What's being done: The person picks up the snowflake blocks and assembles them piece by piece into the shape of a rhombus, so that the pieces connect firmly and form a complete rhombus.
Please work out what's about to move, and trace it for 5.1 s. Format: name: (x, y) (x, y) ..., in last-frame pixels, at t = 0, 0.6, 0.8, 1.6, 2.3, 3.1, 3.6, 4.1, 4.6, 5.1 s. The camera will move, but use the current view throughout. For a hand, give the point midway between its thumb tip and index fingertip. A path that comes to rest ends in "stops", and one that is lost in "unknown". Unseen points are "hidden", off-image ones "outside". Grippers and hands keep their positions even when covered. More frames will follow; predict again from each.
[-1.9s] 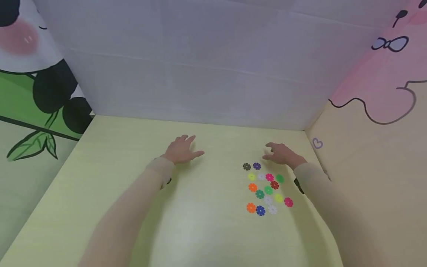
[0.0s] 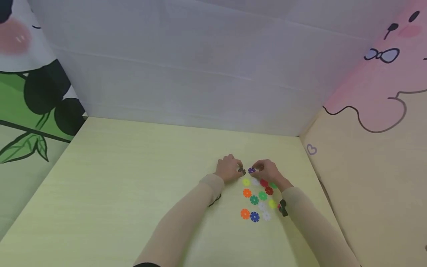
brown snowflake block: (242, 171) (241, 171) (239, 171) (226, 162) (222, 158) (214, 160) stops
purple snowflake block: (252, 171) (252, 171) (252, 170) (248, 168) (236, 163) (223, 161) (219, 160) (217, 157) stops
left hand: (237, 171) (234, 170) (233, 169) (220, 160) (214, 157) (207, 157) stops
right hand: (245, 171) (246, 170) (246, 171) (242, 167) (232, 163) (218, 162) (214, 160) (212, 158) stops

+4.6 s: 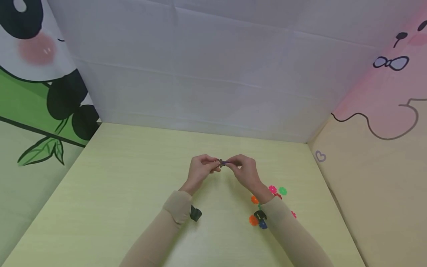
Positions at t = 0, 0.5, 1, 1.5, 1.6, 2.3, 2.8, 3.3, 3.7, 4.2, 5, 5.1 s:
right hand: (220, 163) (221, 160) (221, 160) (221, 160) (221, 160) (220, 160) (230, 162) (249, 170) (253, 177) (248, 187) (250, 184) (249, 182)

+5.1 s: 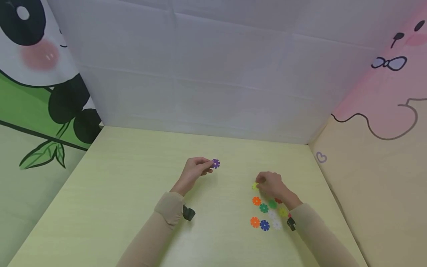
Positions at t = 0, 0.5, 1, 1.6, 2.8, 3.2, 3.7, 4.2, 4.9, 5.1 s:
purple snowflake block: (216, 163) (217, 163) (218, 164) (219, 166) (219, 167) (217, 168) (218, 168) (219, 169) stops
yellow snowflake block: (256, 185) (246, 174) (236, 166) (227, 164) stops
right hand: (250, 183) (240, 173) (230, 165) (222, 162) (219, 163) stops

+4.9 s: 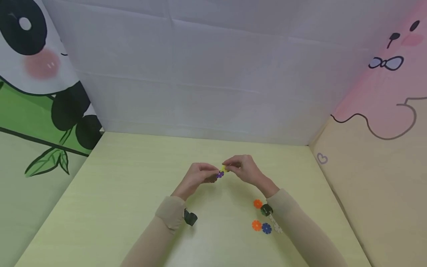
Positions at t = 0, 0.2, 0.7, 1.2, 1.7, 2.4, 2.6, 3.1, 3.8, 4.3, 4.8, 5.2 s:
white snowflake block: hidden hidden hidden hidden (265, 192) (265, 192) (265, 192) (265, 192) (253, 177) (240, 166) (230, 168) (226, 169)
right hand: (218, 167) (218, 167) (216, 167) (220, 166) (235, 170) (256, 190) (257, 192) (257, 192) (247, 176) (234, 165) (224, 166) (221, 167)

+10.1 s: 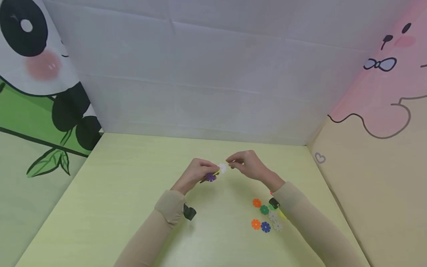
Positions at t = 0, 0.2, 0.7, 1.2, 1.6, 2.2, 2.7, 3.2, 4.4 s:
light green snowflake block: hidden hidden (283, 195) (283, 195) (284, 195) (285, 189) (266, 174) (250, 172) (230, 170)
right hand: (222, 164) (228, 164) (249, 177) (269, 188) (276, 195) (277, 190) (258, 177) (242, 172) (223, 171)

